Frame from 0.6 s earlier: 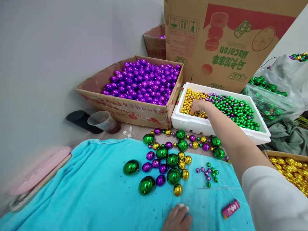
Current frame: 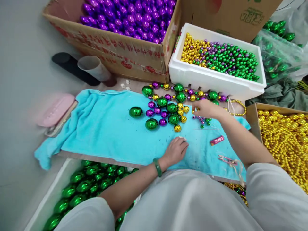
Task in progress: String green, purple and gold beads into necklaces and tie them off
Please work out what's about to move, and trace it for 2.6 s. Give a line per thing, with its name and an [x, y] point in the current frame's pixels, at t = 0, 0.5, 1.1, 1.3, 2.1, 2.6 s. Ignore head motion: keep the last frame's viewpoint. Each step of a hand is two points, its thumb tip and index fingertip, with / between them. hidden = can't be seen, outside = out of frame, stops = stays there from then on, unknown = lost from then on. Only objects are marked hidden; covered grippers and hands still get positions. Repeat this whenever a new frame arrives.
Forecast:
translucent plastic cup: [95, 69] [95, 69] [95, 69] [95, 69] [93, 73] [89, 71]
handful of small gold beads: [195, 110] [194, 122] [192, 124] stops
left hand: [187, 147]/[188, 146] [185, 152]/[187, 150] [104, 110]/[105, 109] [94, 107]/[94, 105] [110, 80]/[90, 74] [106, 76]/[85, 70]
right hand: [194, 112]/[193, 110] [197, 123]/[195, 119] [191, 159]/[192, 153] [201, 155]/[197, 150] [192, 143]/[193, 138] [191, 143]/[193, 138]

